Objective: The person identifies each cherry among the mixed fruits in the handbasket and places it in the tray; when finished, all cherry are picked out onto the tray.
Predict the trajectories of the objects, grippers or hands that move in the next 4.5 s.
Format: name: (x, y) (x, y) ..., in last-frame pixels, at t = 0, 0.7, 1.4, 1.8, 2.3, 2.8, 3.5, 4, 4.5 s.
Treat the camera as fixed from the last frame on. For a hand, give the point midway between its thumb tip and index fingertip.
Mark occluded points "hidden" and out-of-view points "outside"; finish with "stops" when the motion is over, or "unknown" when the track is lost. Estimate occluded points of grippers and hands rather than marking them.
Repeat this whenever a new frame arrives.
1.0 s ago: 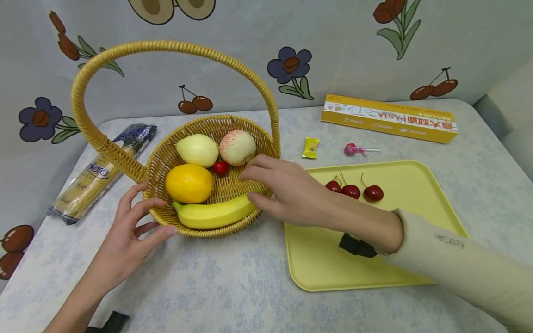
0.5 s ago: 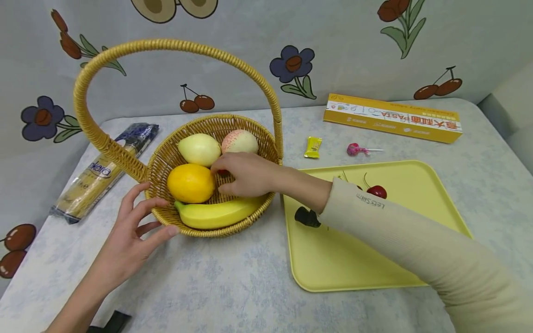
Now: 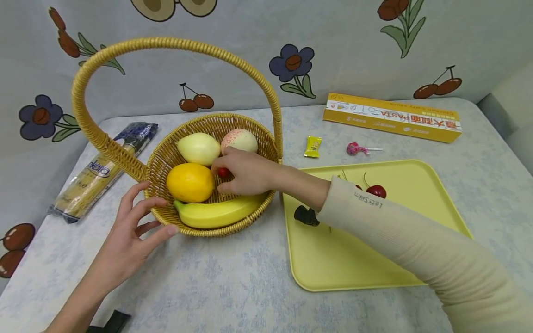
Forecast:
bright red cherry with stem: (222, 171) (222, 174) (224, 177) (223, 175) (221, 171) (247, 182) (327, 185) (358, 201) (361, 207)
right hand: (217, 184) (219, 186) (220, 187) (220, 183) (218, 176) (243, 188) (328, 192) (360, 207) (364, 214)

